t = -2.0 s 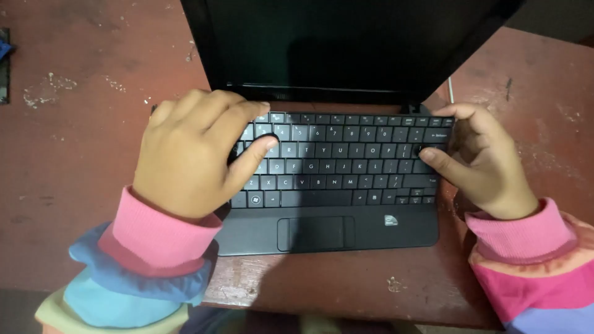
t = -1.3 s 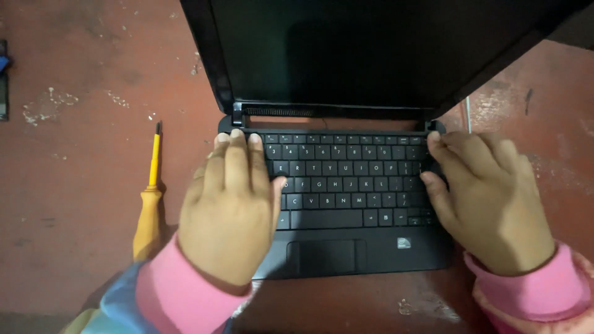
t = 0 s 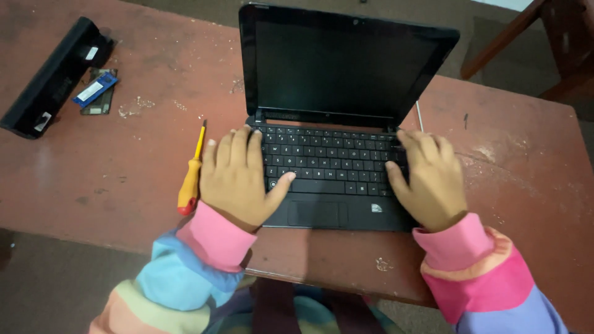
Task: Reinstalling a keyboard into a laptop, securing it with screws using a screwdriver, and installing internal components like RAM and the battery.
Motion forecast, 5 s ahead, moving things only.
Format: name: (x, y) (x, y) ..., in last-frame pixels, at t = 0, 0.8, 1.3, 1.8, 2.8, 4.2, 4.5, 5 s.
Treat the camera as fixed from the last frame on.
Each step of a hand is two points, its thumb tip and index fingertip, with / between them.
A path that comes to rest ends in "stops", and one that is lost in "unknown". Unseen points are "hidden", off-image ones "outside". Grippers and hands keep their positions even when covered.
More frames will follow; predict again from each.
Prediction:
black HP laptop: (332, 130) (332, 130) (324, 122) (313, 163) (330, 173) (329, 137) stops
yellow screwdriver with red cap: (193, 172) (193, 172) (193, 172) (193, 172) (193, 172) (193, 172) (214, 176) (251, 219)
blue RAM module: (96, 89) (96, 89) (96, 89) (96, 89) (96, 89) (96, 89) (125, 94) (161, 104)
dark rectangular memory cover: (97, 102) (97, 102) (97, 102) (97, 102) (97, 102) hidden (104, 80) (132, 83)
left hand: (291, 170)/(257, 132) (362, 191)/(349, 137) (368, 190)/(346, 138) (354, 197)/(349, 192) (300, 253)/(277, 189) (144, 116)/(104, 93) (154, 123)/(116, 98) (155, 106)/(110, 71)
right hand: (392, 163)/(399, 135) (373, 167)/(363, 141) (328, 46)/(320, 9) (371, 157)/(328, 128) (341, 227)/(324, 219) (240, 187)/(210, 199) (197, 175)/(186, 185) (236, 239)/(243, 244)

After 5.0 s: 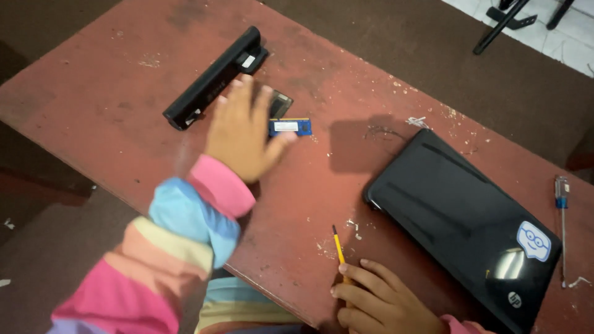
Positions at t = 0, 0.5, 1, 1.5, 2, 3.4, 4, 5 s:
yellow screwdriver with red cap: (346, 278) (347, 281) (350, 290) (352, 295) (351, 295) (395, 303) (403, 304) outside
blue RAM module: (290, 127) (291, 127) (301, 123) stops
dark rectangular memory cover: (277, 104) (272, 108) (273, 109) (263, 122) stops
tiny black screw: hidden hidden hidden hidden hidden (281, 166) (268, 162) outside
left hand: (293, 135)/(266, 90) (290, 128)/(250, 86) (292, 171)/(263, 127) (306, 212)/(302, 167) (276, 158)/(292, 154) (274, 165)/(279, 159) (265, 164)/(268, 167) outside
right hand: (347, 314)/(348, 318) (344, 311)/(346, 315) (350, 321)/(349, 317) (359, 325)/(347, 320) (356, 318)/(347, 320) (407, 324)/(395, 324) (409, 318)/(413, 326) outside

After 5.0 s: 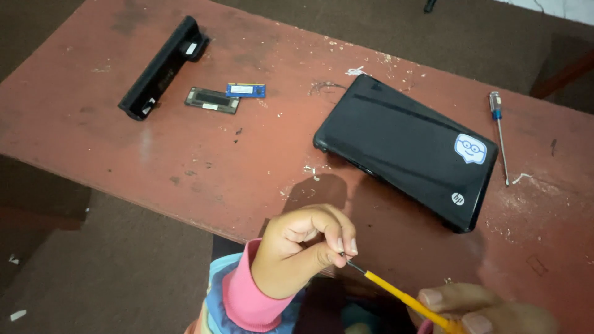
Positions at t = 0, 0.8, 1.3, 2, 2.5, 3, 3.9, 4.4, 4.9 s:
black HP laptop: (408, 150) (408, 150) (408, 150) (408, 150) (408, 150) (408, 150) (410, 153) (455, 183) (452, 148)
yellow screwdriver with red cap: (441, 320) (429, 255) (424, 255) (430, 267) (433, 314) (440, 317) hidden hidden outside
tiny black screw: (344, 256) (233, 141) stops
tiny black screw: (239, 132) (239, 132) (238, 129) (282, 182) (341, 252) (348, 255) hidden hidden hidden
left hand: (351, 252)/(336, 250) (224, 142)/(223, 140) (228, 132)/(232, 133) (302, 191)/(296, 194) (342, 258)/(311, 244) (353, 259)/(317, 253) (325, 155)/(353, 126) (364, 183)/(367, 153) (395, 126)/(364, 131)
right hand: (481, 329)/(467, 333) (435, 257)/(466, 264) (429, 269)/(457, 261) (502, 278)/(451, 264) outside/(462, 317) (412, 321)/(500, 332) unknown

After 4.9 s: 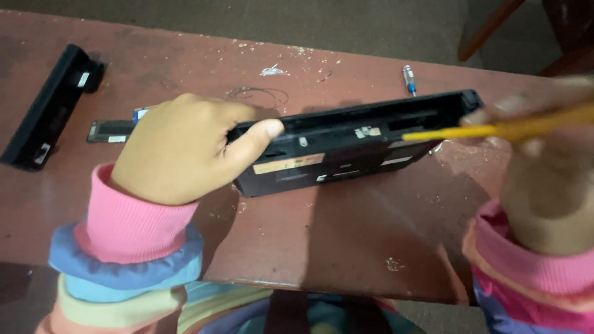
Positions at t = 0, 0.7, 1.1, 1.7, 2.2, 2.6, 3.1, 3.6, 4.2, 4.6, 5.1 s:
black HP laptop: (348, 144) (344, 147) (342, 150) (343, 149) (341, 148) (334, 147) (341, 147) (333, 148) (331, 149) (329, 147) (324, 148)
yellow screwdriver with red cap: (506, 130) (462, 81) (439, 57) (443, 49) (425, 34) (413, 57) (436, 25) (421, 25) (414, 23) (422, 28) (426, 17)
tiny black screw: hidden (366, 134) (360, 137) (360, 135) (380, 116) (386, 113) (394, 110) (380, 117) (387, 115) (394, 114) (408, 112)
left hand: (276, 137)/(255, 146) (289, 168)/(265, 145) (287, 169)/(260, 149) (290, 172)/(257, 153) (288, 173)/(267, 144) (288, 172)/(260, 145) (286, 167)/(259, 144) (286, 170)/(260, 146) (286, 166)/(262, 143) (282, 166)/(259, 143) (277, 166)/(250, 143)
right hand: (561, 142)/(537, 113) (456, 76)/(465, 33) (398, 74)/(429, 25) (413, 79)/outside (380, 69)/outside (376, 112)/outside (372, 40)/outside (414, 38)/(373, 43) (385, 48)/(388, 49) (400, 68)/(377, 20) (415, 41)/(391, 20)

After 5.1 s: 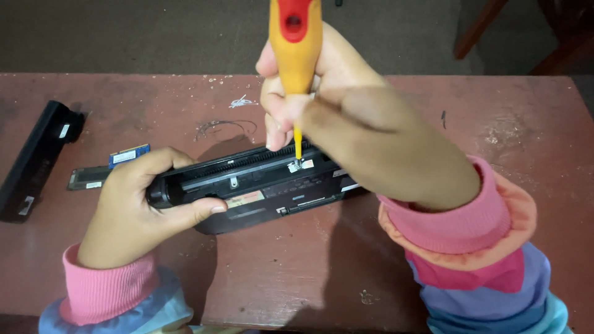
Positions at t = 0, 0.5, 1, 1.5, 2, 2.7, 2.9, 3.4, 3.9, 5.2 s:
yellow screwdriver with red cap: (297, 70) (301, 87) (309, 78) (315, 80) (301, 83) (305, 86) (294, 94) (304, 84) (305, 78) (297, 93)
right hand: (287, 96)/(264, 75) (276, 127)/(266, 63) (300, 102)/(272, 70) (269, 108)/(290, 83) (282, 117)/(260, 50) (291, 117)/(261, 73) (262, 148)/(269, 107) (297, 101)/(274, 90) (277, 98)/(283, 86) (288, 116)/(278, 102)

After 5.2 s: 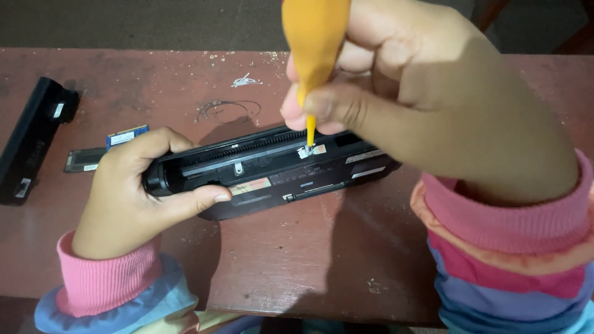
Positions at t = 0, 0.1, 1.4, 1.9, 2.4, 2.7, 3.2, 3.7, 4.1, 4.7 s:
black HP laptop: (272, 169) (272, 168) (327, 171) (327, 171) (327, 171) (327, 171) (327, 171) (327, 171) (327, 171) (330, 175)
yellow screwdriver with red cap: (314, 60) (305, 61) hidden hidden (431, 219) outside outside outside (318, 318) (474, 265)
tiny black screw: hidden hidden (94, 198) (113, 193) (81, 261) outside outside outside (175, 316) (347, 237)
left hand: (229, 196)/(194, 174) (230, 195)/(193, 174) (236, 227)/(234, 199) (127, 191)/(122, 187) (155, 257)/(166, 256) (148, 324)/(142, 325) outside outside (223, 314)/(209, 274) (271, 237)/(260, 196)
right hand: (303, 89)/(289, 73) (296, 107)/(296, 87) unknown

